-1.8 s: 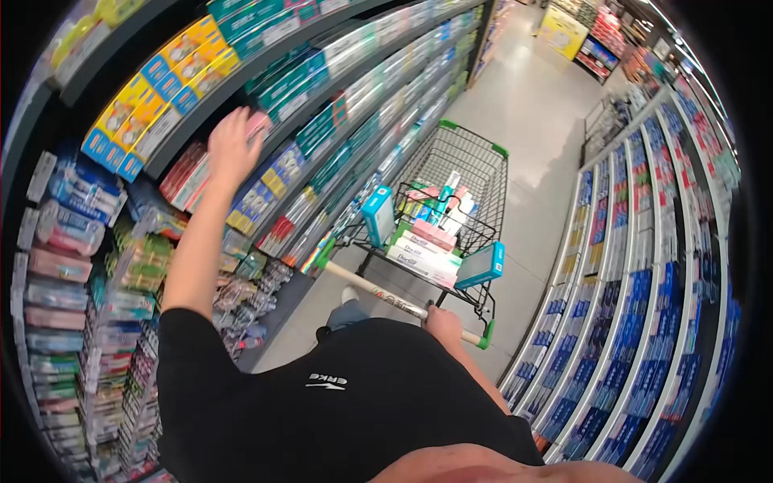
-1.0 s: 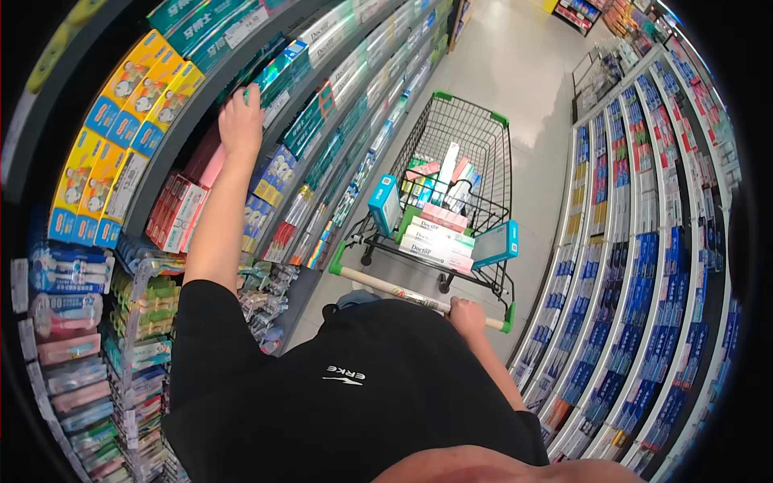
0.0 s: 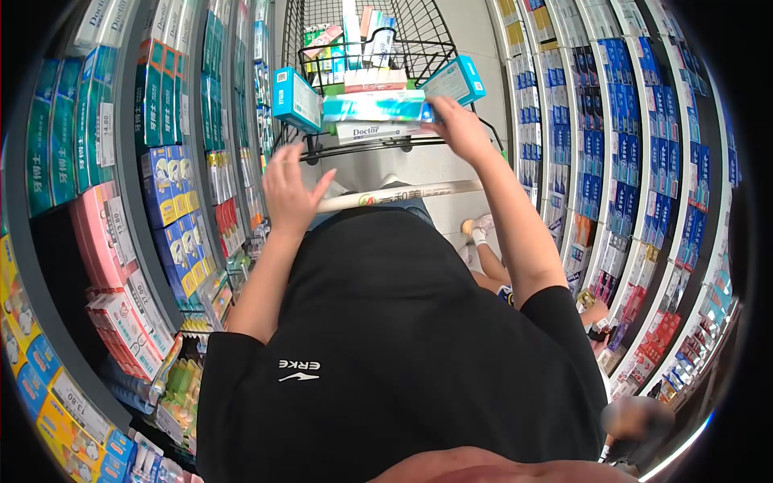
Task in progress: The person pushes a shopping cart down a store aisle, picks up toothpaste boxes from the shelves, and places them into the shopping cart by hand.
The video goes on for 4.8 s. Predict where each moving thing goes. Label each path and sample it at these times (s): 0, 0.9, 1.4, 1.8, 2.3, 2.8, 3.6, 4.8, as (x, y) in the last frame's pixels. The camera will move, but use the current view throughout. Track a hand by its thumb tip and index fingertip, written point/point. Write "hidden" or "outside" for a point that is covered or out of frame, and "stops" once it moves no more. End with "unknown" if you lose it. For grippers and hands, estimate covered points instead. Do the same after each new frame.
wire shopping cart with green trim: (372, 78) (361, 70) (367, 37) (365, 22) (364, 12) (364, 12) outside outside
teal and blue toothpaste box: (378, 109) outside stops
white and mint Doctor toothpaste box: (108, 3) (108, 3) (108, 3) outside outside (376, 46) (359, 17) outside
left hand: (332, 173)/(304, 145) (342, 198)/(314, 194) (248, 67)/(228, 51) unknown
right hand: (425, 126)/(429, 103) (423, 162)/(439, 171) (435, 126)/(446, 136) (432, 104)/(443, 115) (423, 73)/(432, 73) (426, 32)/(416, 10) (409, 2)/outside outside

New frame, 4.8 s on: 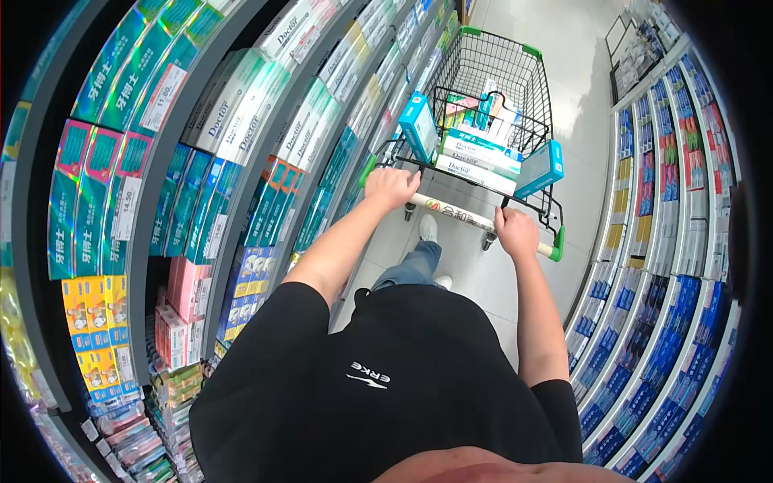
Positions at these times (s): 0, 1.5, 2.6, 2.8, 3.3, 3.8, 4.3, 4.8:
wire shopping cart with green trim: (486, 130) (481, 69) (477, 78) (474, 75) (485, 79) (494, 65) (501, 50) (515, 41)
white and pink Doctor toothpaste box: (302, 27) (417, 78) (497, 123) (514, 84) stops
left hand: (418, 175)/(403, 186) (401, 74)/(390, 55) (446, 163)/(418, 159) (446, 160)/(417, 157) (456, 151)/(426, 148) (467, 133)/(444, 123) outside outside
right hand: (498, 209)/(506, 223) (505, 172)/(512, 162) (516, 119)/(523, 106) (496, 139)/(502, 137) (501, 160)/(512, 178) (514, 142)/(525, 160) (525, 121)/(534, 137) (530, 103)/(535, 107)

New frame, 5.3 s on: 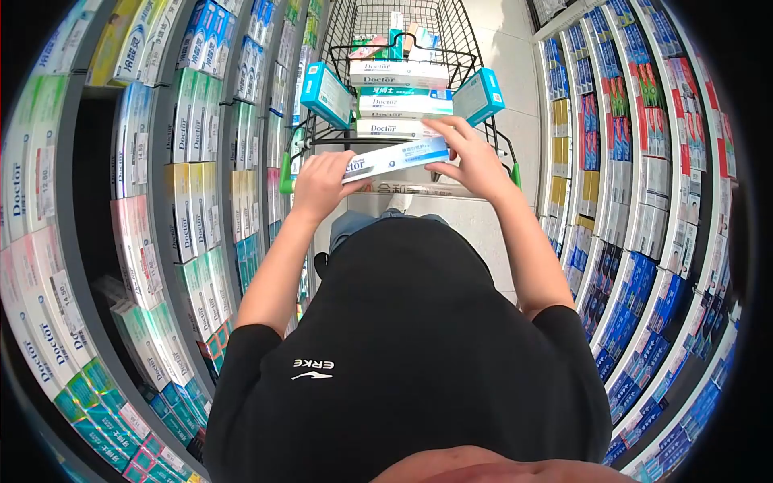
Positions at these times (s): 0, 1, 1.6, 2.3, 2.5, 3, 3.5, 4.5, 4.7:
wire shopping cart with green trim: (401, 82) (412, 76) (413, 65) (399, 22) (395, 10) outside outside outside outside
white and blue Doctor toothpaste box: (394, 159) (394, 70) outside stops
yellow and white toothpaste box: (151, 39) (151, 39) (151, 39) (151, 39) (151, 39) (147, 23) (212, 12) (402, 37) outside
left hand: (365, 178)/(351, 153) (355, 155)/(340, 169) (350, 137)/(336, 155) (335, 91)/(323, 107) (322, 74)/(309, 78) (142, 44)/(120, 38) (187, 34)/(175, 12) (346, 64)/(316, 72) (348, 60)/(318, 68)
right hand: (432, 164)/(432, 117) (433, 82)/(423, 63) (430, 137)/(445, 136) (419, 102)/(432, 113) (419, 89)/(434, 102) (412, 62)/(428, 76) (394, 36)/(402, 15) (419, 21)/(424, 13) (414, 37)/(425, 43)

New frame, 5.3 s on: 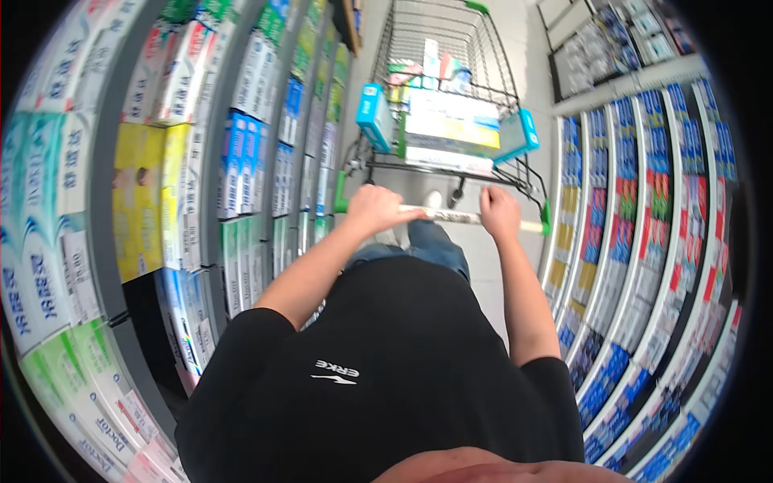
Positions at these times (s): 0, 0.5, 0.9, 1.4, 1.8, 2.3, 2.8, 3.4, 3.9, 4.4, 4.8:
wire shopping cart with green trim: (444, 111) (446, 83) (448, 75) (456, 74) (456, 74) (462, 68) (463, 57) (463, 32) (460, 21) (455, 6) outside
white and red Sensodyne toothpaste box: (190, 72) (190, 72) (187, 59) (402, 118) (455, 98) (454, 59) (444, 11) stops
left hand: (423, 216)/(388, 212) (369, 117)/(353, 100) (184, 71)/(155, 81) (412, 124)/(397, 101) (438, 130)/(416, 110) (432, 129)/(412, 138) (435, 116)/(415, 126) (432, 87)/(411, 98) (359, 15)/(337, 4) outside/(181, 10) (329, 11)/outside
right hand: (483, 189)/(489, 199) (489, 165)/(495, 178) (491, 152)/(499, 167) (490, 128)/(495, 99) (497, 99)/(500, 83) (491, 70)/(495, 53) (505, 90)/(508, 88) (498, 93)/(507, 104) (489, 73)/(498, 85) (483, 62)/(492, 73) (478, 44)/(480, 35)

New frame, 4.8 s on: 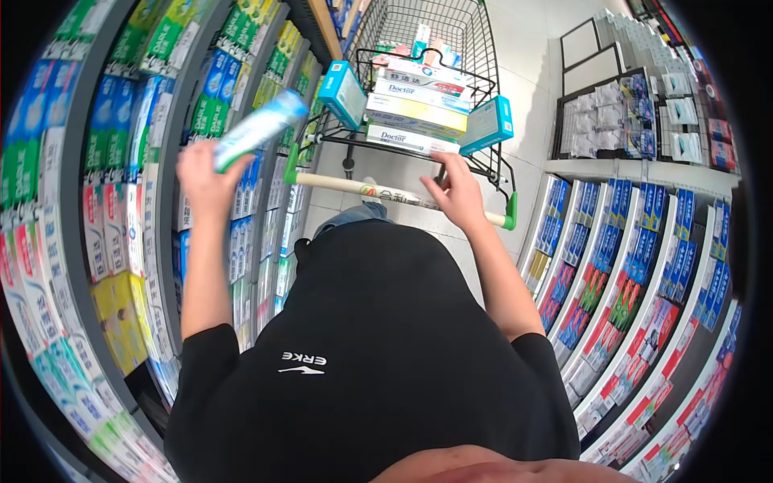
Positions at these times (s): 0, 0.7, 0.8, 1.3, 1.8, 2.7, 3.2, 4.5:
wire shopping cart with green trim: (420, 97) (412, 93) (412, 90) (413, 78) (417, 54) (425, 33) (433, 35) (433, 35)
blue and green Darlie toothpaste box: (256, 130) (414, 89) (416, 85) (431, 2) stops
green and yellow Darlie toothpaste box: (172, 34) (172, 34) (172, 34) (172, 34) (172, 34) (173, 17) (382, 56) (446, 20)
left hand: (245, 156)/(218, 144) (354, 182)/(336, 179) (357, 181)/(333, 183) (357, 161)/(333, 169) (365, 127)/(342, 135) (172, 27)/(146, 48) (369, 65)/(356, 40) (419, 10)/(398, 0)
right hand: (426, 179)/(435, 161) (441, 113)/(450, 93) (453, 106)/(461, 86) (438, 167)/(450, 182) (452, 137)/(463, 151) (461, 97)/(473, 112) (442, 70)/(454, 40) (470, 33)/(495, 21)

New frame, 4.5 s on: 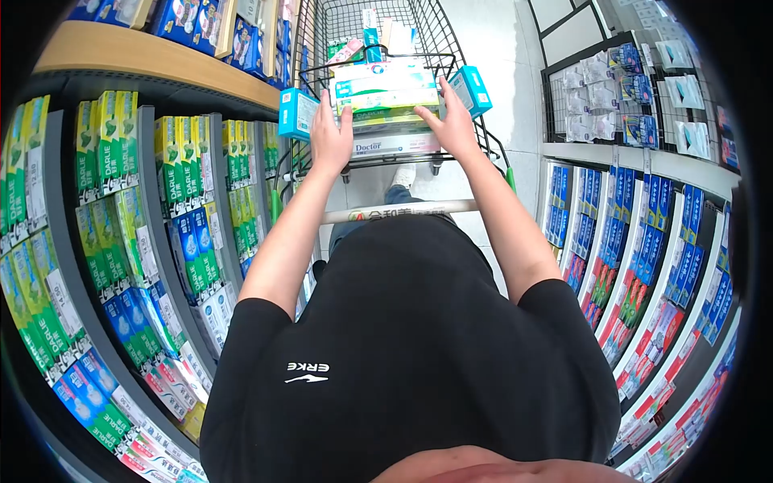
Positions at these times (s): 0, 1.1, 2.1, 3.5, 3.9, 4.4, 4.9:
wire shopping cart with green trim: (380, 97) (357, 110) (357, 110) (355, 202) (349, 232) (334, 305) (351, 255)
blue and green Darlie toothpaste box: (355, 114) (355, 114) (355, 114) (374, 165) (375, 209) (348, 373) (133, 336)
green and yellow Darlie toothpaste box: (385, 94) (258, 257) (113, 252) hidden hidden hidden hidden
left hand: (349, 107)/(323, 92) (259, 282)/(228, 268) (124, 263)/(105, 267) (343, 300)/(325, 295) (342, 321)/(324, 309) (338, 374)/(321, 362) (160, 378)/(144, 374)
right hand: (416, 109)/(444, 76) (391, 219)/(398, 203) (395, 216)/(413, 215) (413, 191)/(422, 153) (411, 223)/(417, 202) (387, 356)/(380, 349) (408, 328)/(420, 320)

